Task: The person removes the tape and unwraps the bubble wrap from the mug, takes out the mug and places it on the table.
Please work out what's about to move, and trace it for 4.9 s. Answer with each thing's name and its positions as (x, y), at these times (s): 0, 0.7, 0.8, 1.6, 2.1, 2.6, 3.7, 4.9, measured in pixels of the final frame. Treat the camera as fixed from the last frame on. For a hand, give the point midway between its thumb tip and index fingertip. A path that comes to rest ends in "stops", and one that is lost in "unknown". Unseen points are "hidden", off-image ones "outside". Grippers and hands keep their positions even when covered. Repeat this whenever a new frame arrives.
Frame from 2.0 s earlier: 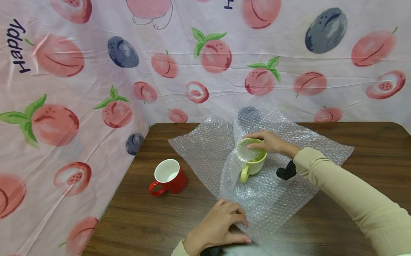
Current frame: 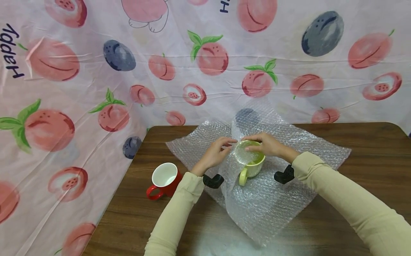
right hand: (236, 144) (236, 144) (236, 144) (241, 140) (247, 146) (246, 150) (244, 151) (243, 153)

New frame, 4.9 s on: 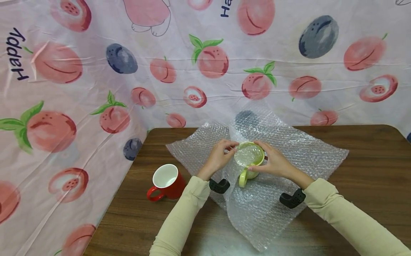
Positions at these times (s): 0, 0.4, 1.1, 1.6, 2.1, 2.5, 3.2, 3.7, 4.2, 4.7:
left hand: (230, 146) (229, 146) (235, 152) (234, 154) (233, 153) (230, 152) (223, 151) (214, 152) (202, 153) (193, 157)

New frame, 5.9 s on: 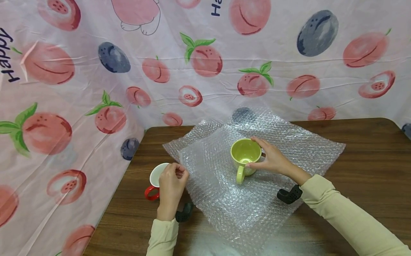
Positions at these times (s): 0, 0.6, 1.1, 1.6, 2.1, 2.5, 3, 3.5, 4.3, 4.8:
left hand: (177, 171) (178, 174) (182, 177) (186, 178) (196, 182) (214, 194) (225, 198) (228, 200) stops
right hand: (241, 151) (241, 151) (241, 151) (241, 151) (241, 151) (241, 151) (241, 151) (241, 150) (246, 153) (249, 164)

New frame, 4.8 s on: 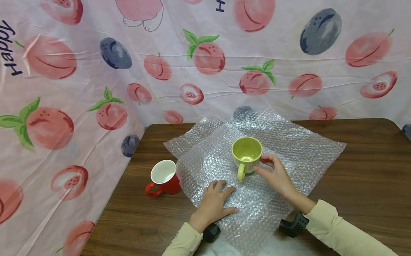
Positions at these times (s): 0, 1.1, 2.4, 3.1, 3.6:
yellow-green mug: (247, 155) (247, 155) (257, 162) (321, 151) hidden
right hand: (250, 162) (230, 174) (255, 184) (316, 178) unknown

